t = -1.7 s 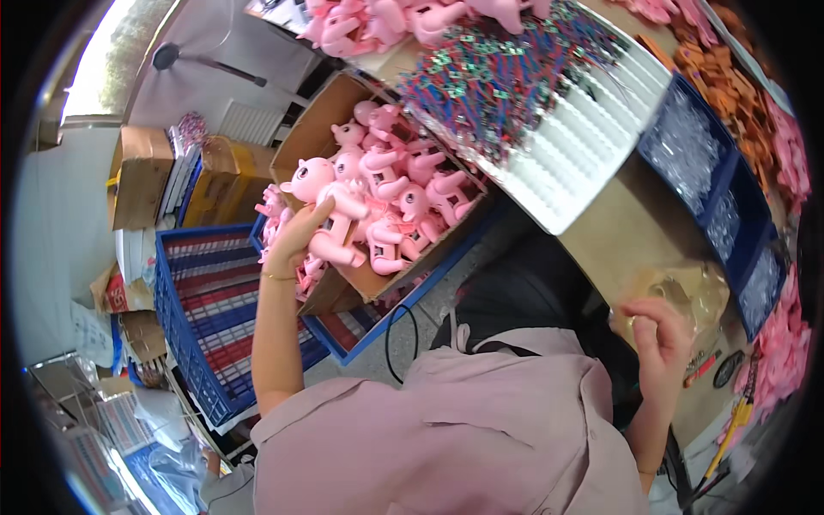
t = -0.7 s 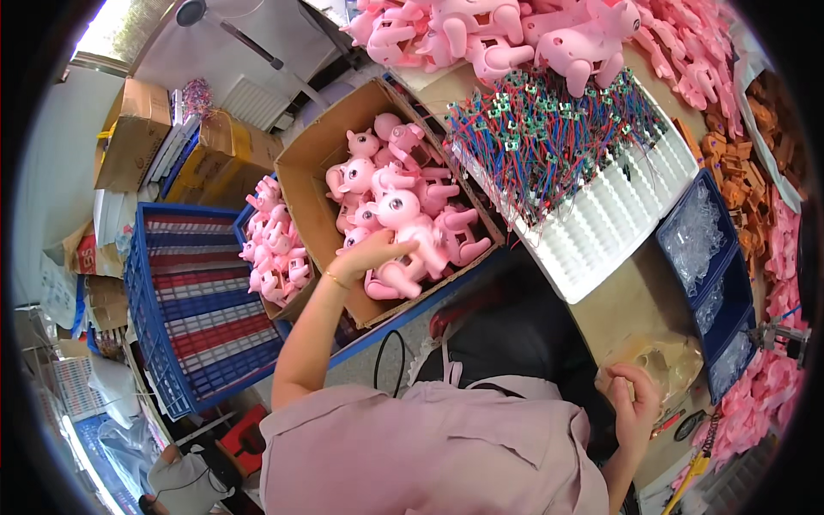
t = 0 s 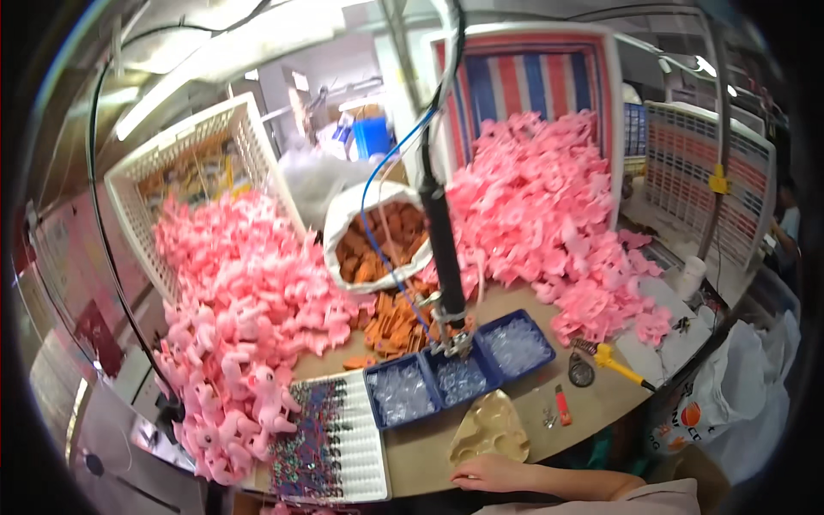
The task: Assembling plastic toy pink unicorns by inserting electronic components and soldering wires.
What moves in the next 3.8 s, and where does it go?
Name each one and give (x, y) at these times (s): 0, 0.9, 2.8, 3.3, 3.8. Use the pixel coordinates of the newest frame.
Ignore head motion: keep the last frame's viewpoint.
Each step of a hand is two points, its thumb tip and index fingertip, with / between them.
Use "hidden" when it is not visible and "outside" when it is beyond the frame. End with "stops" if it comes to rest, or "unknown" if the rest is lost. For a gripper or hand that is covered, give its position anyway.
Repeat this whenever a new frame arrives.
left hand: outside outside (417, 305)/(421, 296) (365, 305)/(361, 298) (350, 310)/(345, 308)
right hand: (457, 483)/(455, 480) (490, 396)/(497, 403) (466, 280)/(467, 275) (433, 296)/(430, 282) (435, 305)/(438, 298)

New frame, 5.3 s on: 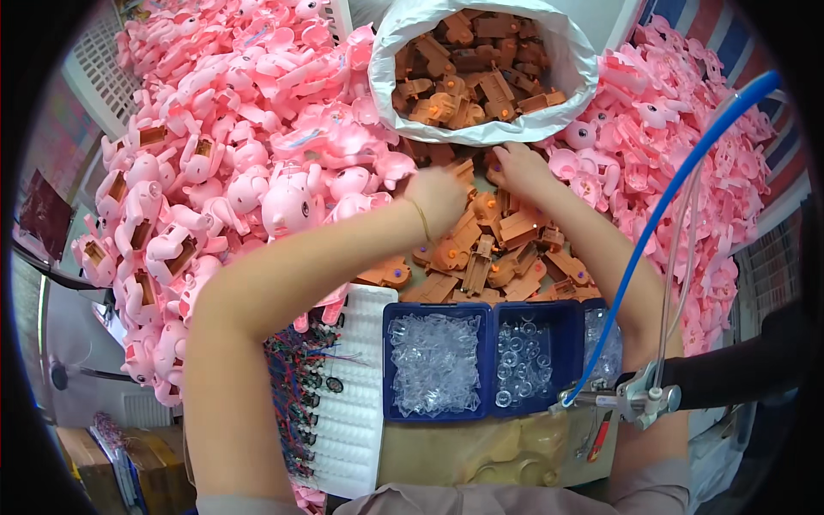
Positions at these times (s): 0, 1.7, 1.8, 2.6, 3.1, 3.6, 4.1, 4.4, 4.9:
left hand: (442, 195)/(435, 193) (456, 179)/(448, 172) (459, 182)/(453, 175) (451, 157)/(447, 157) (448, 119)/(445, 118) (463, 137)/(458, 124) (447, 146)/(461, 130) (464, 174)/(456, 163) (475, 277)/(481, 233)
right hand: (495, 176)/(503, 158) (503, 193)/(494, 179) (506, 197)/(495, 182) (563, 157)/(563, 145) (516, 158)/(513, 138) (485, 158)/(491, 157) (481, 175)/(488, 173) (484, 180)/(483, 171) (564, 167)/(566, 164)

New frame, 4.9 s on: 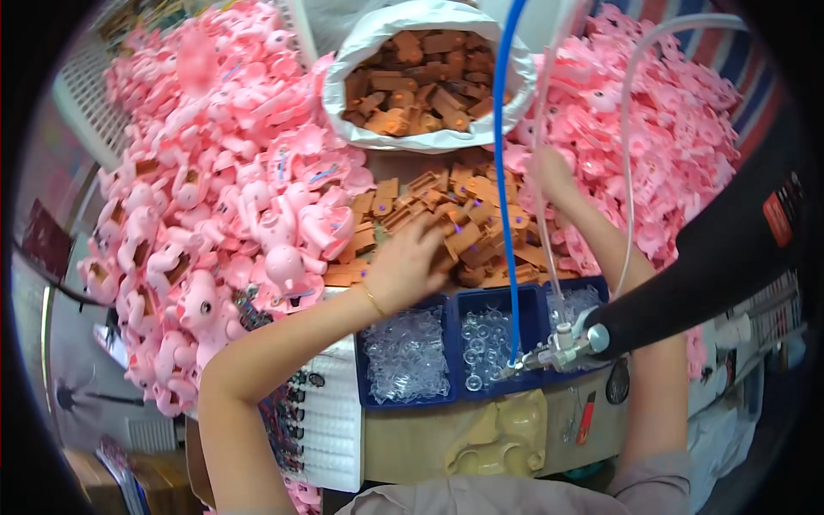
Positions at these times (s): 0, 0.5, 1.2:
left hand: (438, 272)/(439, 231) (397, 182)/(391, 179) (308, 269)/(328, 263)
right hand: (519, 164)/(523, 161) (545, 166)/(549, 162) (621, 408)/(626, 398)

